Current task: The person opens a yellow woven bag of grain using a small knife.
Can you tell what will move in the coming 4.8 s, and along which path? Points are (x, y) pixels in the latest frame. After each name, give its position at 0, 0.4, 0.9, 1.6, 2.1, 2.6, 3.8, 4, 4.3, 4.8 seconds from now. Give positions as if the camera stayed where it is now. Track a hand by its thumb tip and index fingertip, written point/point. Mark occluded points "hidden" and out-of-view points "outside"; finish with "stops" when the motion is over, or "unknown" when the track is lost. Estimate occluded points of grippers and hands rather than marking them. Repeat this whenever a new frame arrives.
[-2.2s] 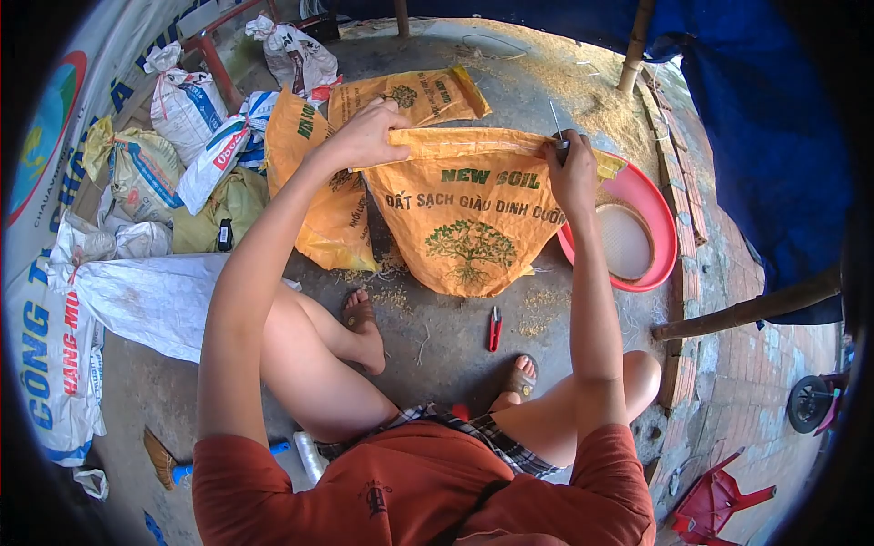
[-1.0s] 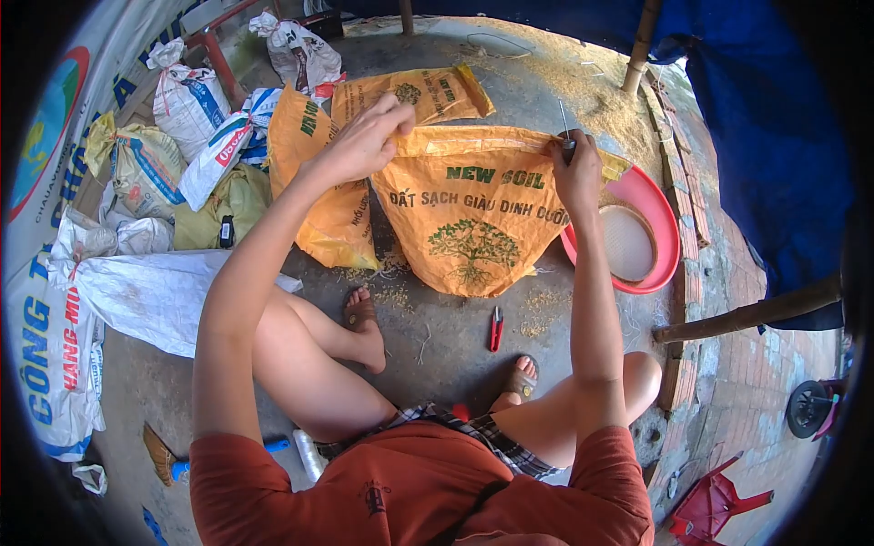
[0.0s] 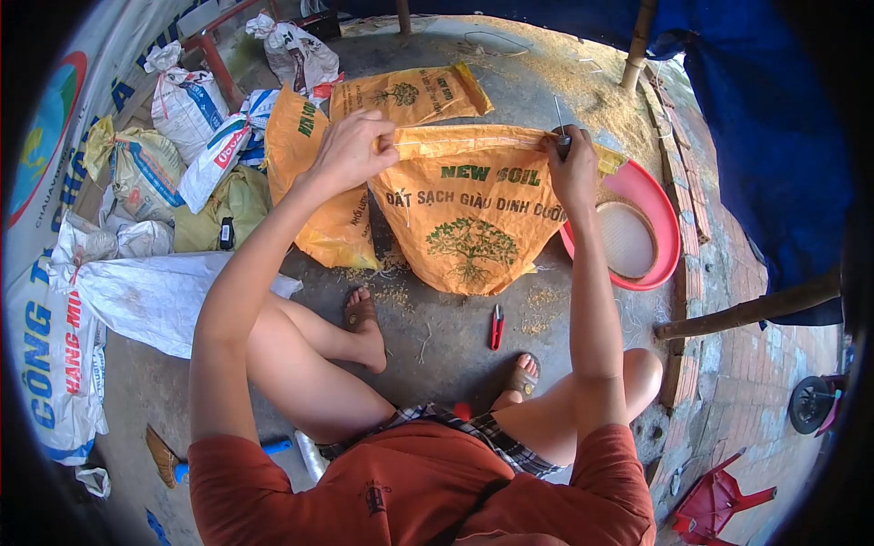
yellow woven NEW SOIL bag: (470, 205) (469, 202) (479, 201) (506, 184) (510, 208) (504, 207) (509, 205) stops
small knife-like awl with wooden handle: (564, 139) (567, 141) (643, 156) (661, 169) (633, 150) (520, 141) (452, 179) (449, 177) (451, 177) (459, 170)
left hand: (389, 150)/(376, 149) (386, 150)/(373, 147) (376, 153)/(373, 126) (393, 126)/(401, 126) (393, 151)/(407, 134) (440, 134)/(439, 115) (430, 147)/(429, 130) (430, 144)/(428, 130) (434, 140)/(432, 129) (440, 139)/(442, 130)
right hand: (551, 139)/(559, 135) (554, 141)/(561, 136) (620, 150)/(626, 146) (642, 151)/(637, 157) (608, 144)/(629, 125) (511, 141)/(517, 117) (447, 194)/(447, 186) (444, 185)/(432, 184) (443, 187)/(441, 185) (467, 164)/(449, 174)

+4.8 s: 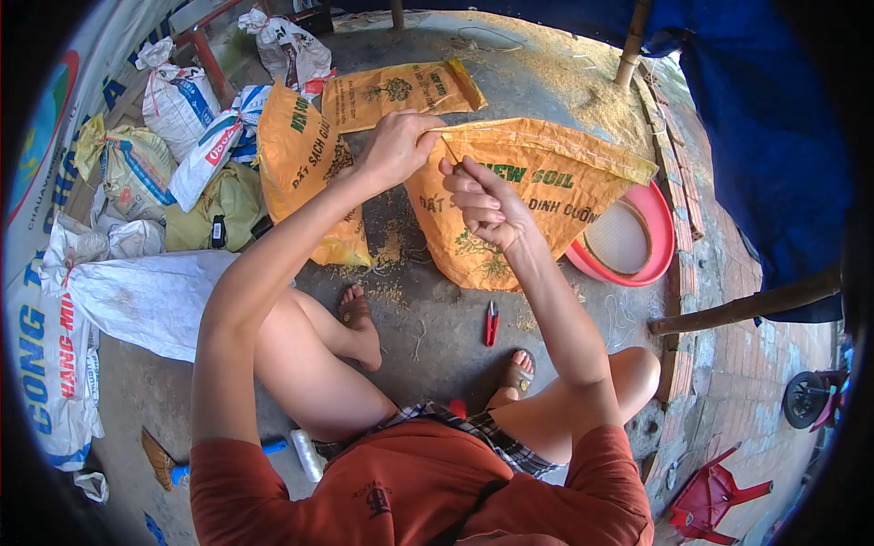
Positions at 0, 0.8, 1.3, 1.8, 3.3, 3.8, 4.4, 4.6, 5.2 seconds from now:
small knife-like awl with wooden handle: (457, 167) (458, 170) (450, 184) (450, 189) (457, 182) (455, 183) (456, 177) stops
left hand: (437, 134)/(439, 125) (442, 137)/(448, 128) (451, 80)/(456, 106) (473, 112)/(460, 149) (434, 110)/(427, 107) (455, 118)/(451, 113) (424, 126)/(422, 123) (432, 127)/(430, 123) (439, 150)/(431, 127)
right hand: (465, 160)/(447, 170) (451, 171)/(449, 186) (435, 184)/(433, 191) (437, 198)/(433, 197) (445, 179)/(440, 185) (440, 186)/(445, 189) (442, 184)/(450, 183) (443, 178)/(448, 178) (461, 161)/(442, 170)

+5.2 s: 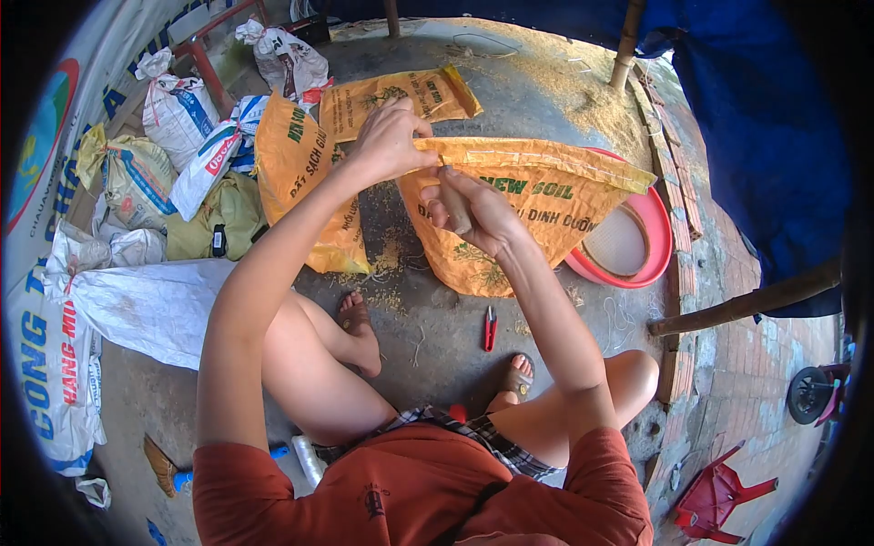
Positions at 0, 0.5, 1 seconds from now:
small knife-like awl with wooden handle: (447, 182) (443, 188) (439, 197)
right hand: (452, 168)/(434, 177) (442, 179)/(429, 188) (427, 202)/(437, 206)

